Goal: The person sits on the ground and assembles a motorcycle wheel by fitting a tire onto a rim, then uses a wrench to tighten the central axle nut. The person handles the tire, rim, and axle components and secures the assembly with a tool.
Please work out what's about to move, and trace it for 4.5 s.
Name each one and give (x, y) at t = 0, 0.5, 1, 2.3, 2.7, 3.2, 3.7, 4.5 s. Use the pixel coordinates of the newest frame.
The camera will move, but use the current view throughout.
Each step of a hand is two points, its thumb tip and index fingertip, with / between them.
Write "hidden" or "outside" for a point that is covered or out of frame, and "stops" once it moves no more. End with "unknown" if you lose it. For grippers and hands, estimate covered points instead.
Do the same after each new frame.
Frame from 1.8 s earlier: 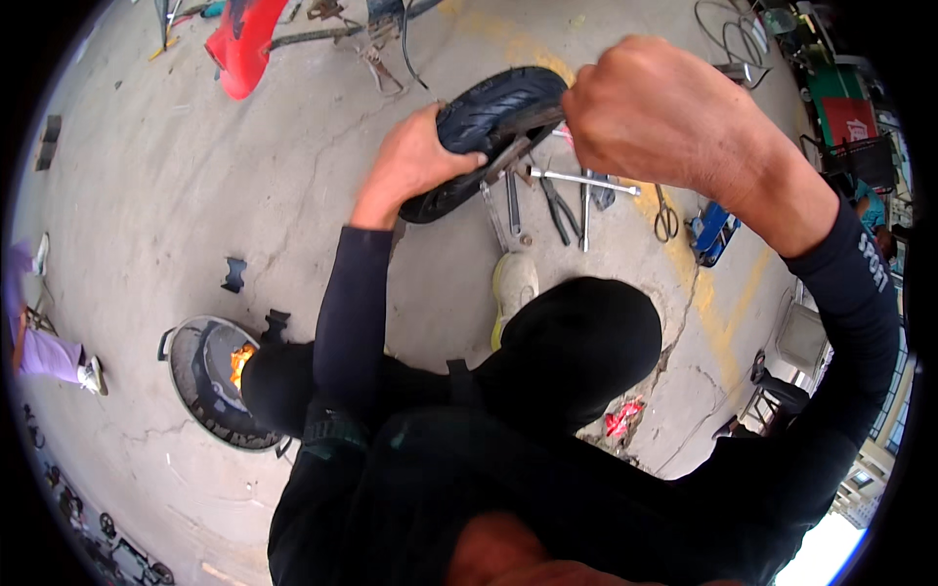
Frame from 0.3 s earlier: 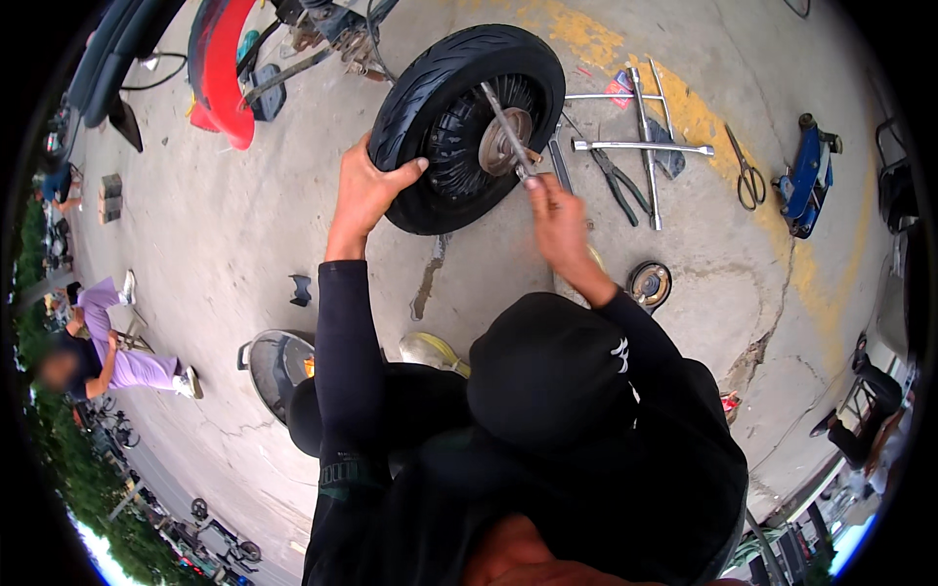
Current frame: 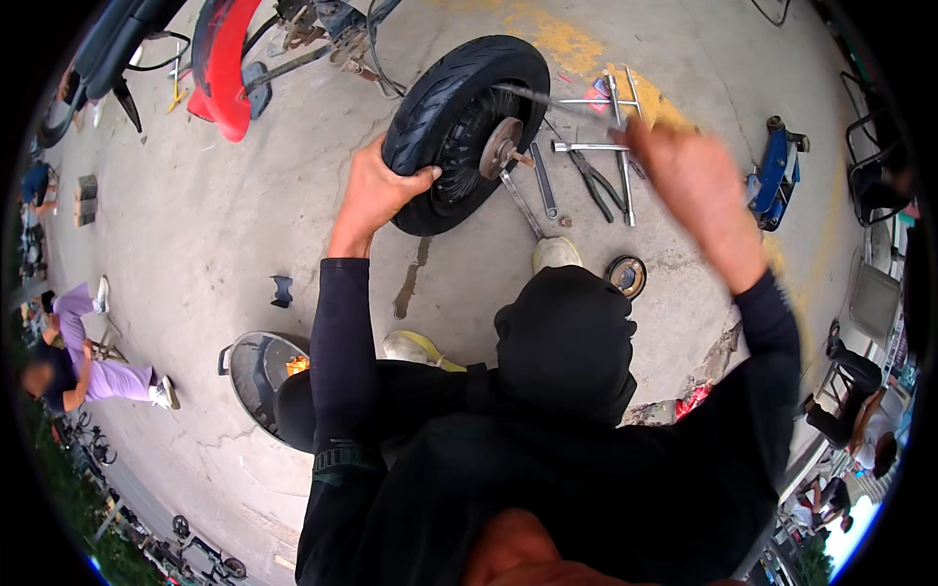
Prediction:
long curved steel tire lever: (572, 110) (572, 32) (547, 59) (456, 132) (496, 136) (539, 60) (521, 42) (537, 260)
left hand: (433, 170)/(417, 142) (427, 163)/(419, 122) (443, 129)/(426, 97) (413, 98)/(406, 91) (418, 100)/(406, 91) (443, 120)/(425, 102) (436, 112)/(417, 98) (415, 191)/(391, 149)
right hand: (617, 130)/(642, 124) (625, 17)/(659, 7) (613, 78)/(641, 78) (444, 179)/(429, 193) (499, 180)/(502, 201) (584, 45)/(602, 44) (559, 23)/outside (598, 304)/(606, 300)

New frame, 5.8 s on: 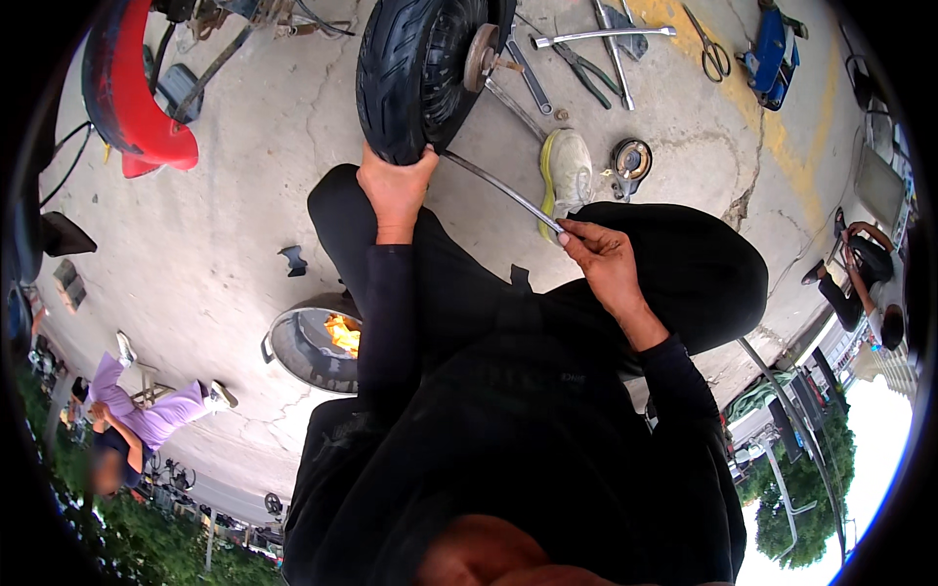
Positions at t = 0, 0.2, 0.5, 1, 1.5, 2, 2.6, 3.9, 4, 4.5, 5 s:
black hub-motor wheel with tire: (432, 66) (435, 69) (439, 60) (442, 55) (438, 66) (429, 55) (419, 55) (409, 74) (396, 78) (414, 80) (408, 74)
long curved steel tire lever: (503, 188) (501, 187) (493, 180) (506, 179) (477, 189) (525, 197) (437, 65) (504, 71) (505, 49) outside (605, 27)
left hand: (428, 144)/(391, 128) (426, 139)/(390, 127) (418, 132)/(388, 119) (413, 80)/(376, 54) (404, 67)/(372, 67) (392, 83)/(357, 63) outside (417, 25)/(356, 31) (410, 27)/(350, 34) (414, 31)/(353, 36) (423, 23)/(359, 35)
right hand: (559, 236)/(556, 223) (555, 231)/(552, 218) (547, 225)/(544, 215) (571, 253)/(566, 229) (538, 257)/(540, 226) (541, 250)/(538, 254) (434, 140)/(419, 153) (556, 130)/(539, 97) (574, 93)/(555, 75) unknown

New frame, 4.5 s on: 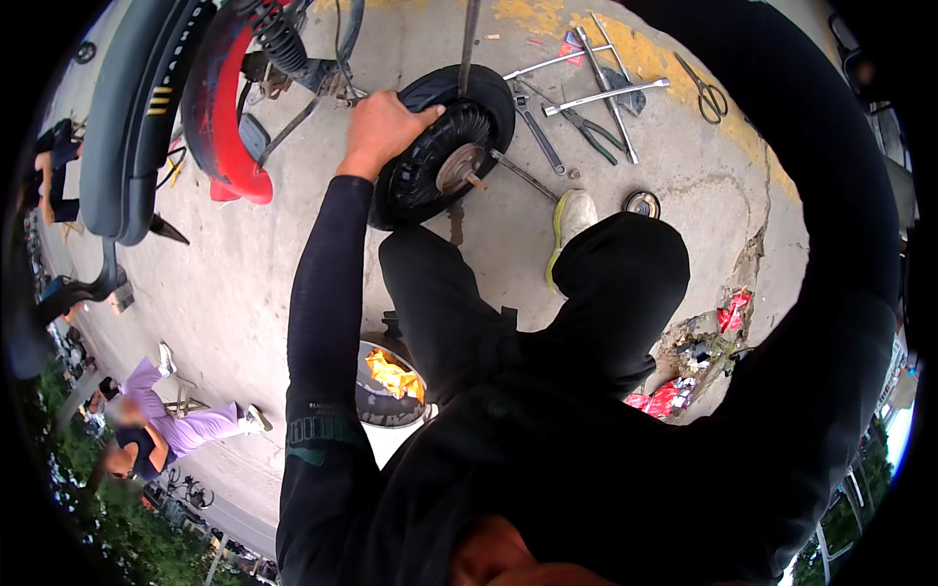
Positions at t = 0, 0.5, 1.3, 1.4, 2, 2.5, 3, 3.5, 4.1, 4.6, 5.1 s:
long curved steel tire lever: (469, 41) (607, 90) (463, 227) (465, 226) (452, 211) (505, 218) (499, 228) (520, 233) (460, 141) (454, 144) (485, 155)
left hand: (442, 110)/(397, 112) (448, 104)/(401, 111) (414, 130)/(394, 125) (414, 129)/(392, 125) (417, 123)/(388, 128) (411, 127)/(378, 120) (396, 152)/(376, 159) (409, 124)/(368, 99) (452, 61)/(425, 51) (434, 79)/(403, 62) (438, 102)/(408, 80)
right hand: outside (623, 140)/(630, 153) (530, 282)/(515, 254) (530, 281)/(514, 252) (520, 263)/(506, 235) (529, 252)/(525, 240) (523, 256)/(524, 249) (520, 285)/(518, 295) (448, 186)/(433, 197) (446, 189)/(436, 208) (496, 196)/(510, 231)

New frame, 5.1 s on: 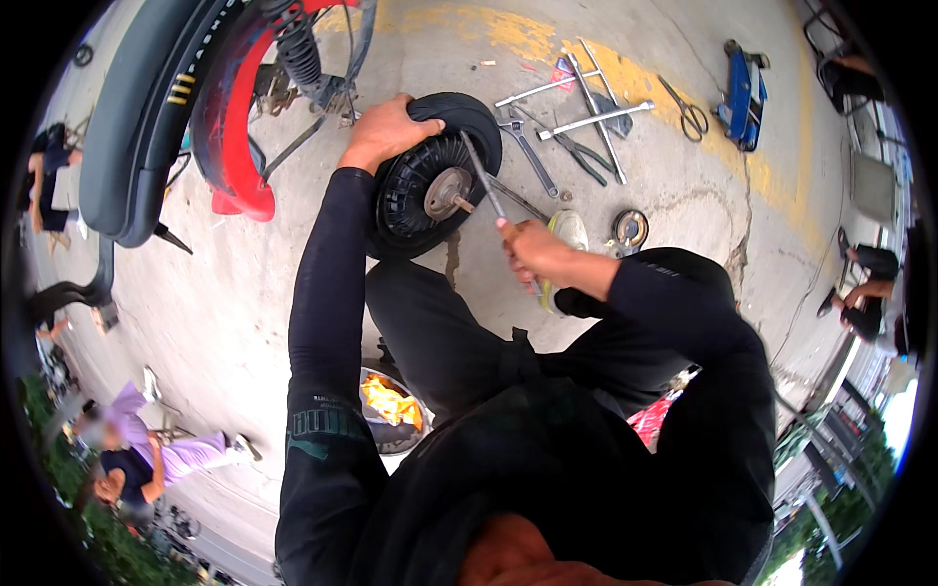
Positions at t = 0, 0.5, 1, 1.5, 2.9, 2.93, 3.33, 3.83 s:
long curved steel tire lever: (482, 177) (463, 65) (499, 153) (485, 182) (529, 143) (531, 137) (533, 34) (508, 137)
left hand: (436, 127)/(405, 105) (427, 128)/(396, 121) (428, 120)/(394, 113) (418, 122)/(392, 106) (402, 147)/(378, 127) (399, 152)/(375, 130) (381, 145)/(353, 127) (380, 148)/(348, 153)
right hand: (495, 217)/(509, 251) (448, 7)/outside (542, 141)/(556, 170) (499, 213)/(495, 239) (565, 168)/(583, 169) (576, 153)/(592, 153) (562, 59)/(583, 65) (524, 176)/(531, 187)

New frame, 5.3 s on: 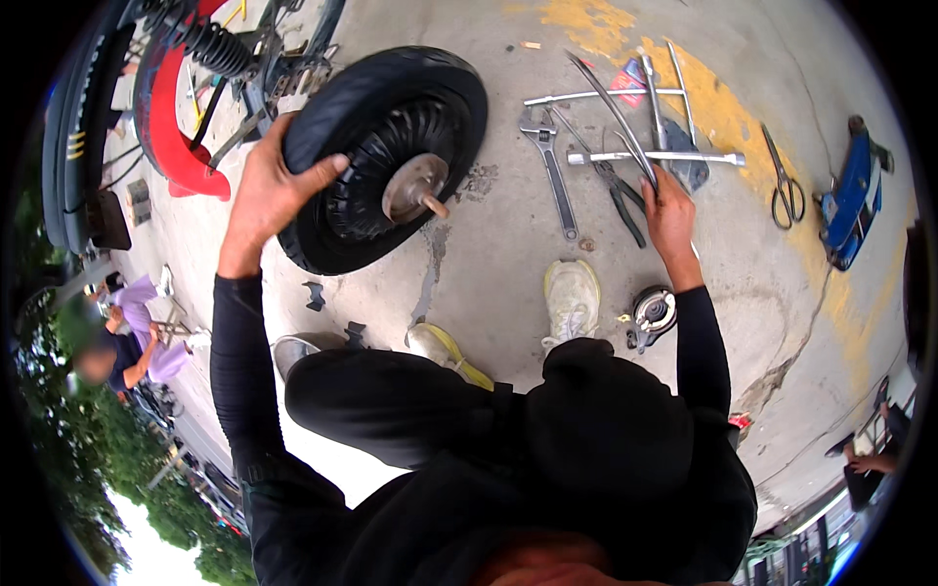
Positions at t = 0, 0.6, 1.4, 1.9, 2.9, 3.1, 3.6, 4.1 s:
black hub-motor wheel with tire: (383, 160) (433, 267) (439, 207) (438, 204) (443, 219) (442, 212) (439, 207) (434, 200)
long curved steel tire lever: (616, 114) (709, 107) stops
flat steel tire lever: (624, 129) (688, 238) stops
left hand: (345, 158)/(315, 116) (339, 288)/(353, 281) (333, 171)/(357, 166) (362, 242)/(382, 237) (357, 241)/(372, 244) (359, 233)/(369, 243) (371, 220)/(359, 228) (343, 205)/(364, 215)
right hand: (640, 185)/(652, 164) (478, 181)/(480, 193) (525, 171)/(543, 167) (529, 186)/(546, 217) (535, 226)/(533, 253) (535, 221)/(529, 247) (519, 213)/(534, 238) (537, 190)/(525, 210)

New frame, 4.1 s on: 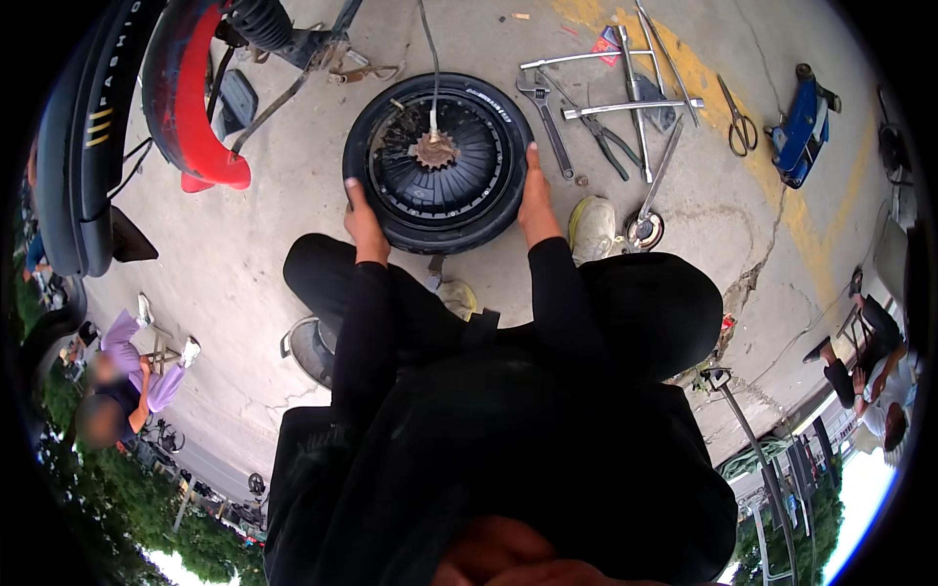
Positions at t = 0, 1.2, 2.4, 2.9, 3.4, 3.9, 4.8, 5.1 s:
left hand: (352, 180)/(366, 187) (377, 178)/(372, 194) (414, 204)/(410, 202) (408, 204)/(409, 203) (377, 179)/(381, 184) (374, 177)/(378, 183) (360, 181)/(376, 187) (375, 183)/(367, 195)
right hand: (533, 143)/(517, 161) (505, 152)/(531, 166) (484, 186)/(498, 188) (503, 119)/(505, 131) (499, 122)/(512, 136) (499, 123)/(519, 134) (514, 143)/(535, 165) (503, 152)/(534, 167)

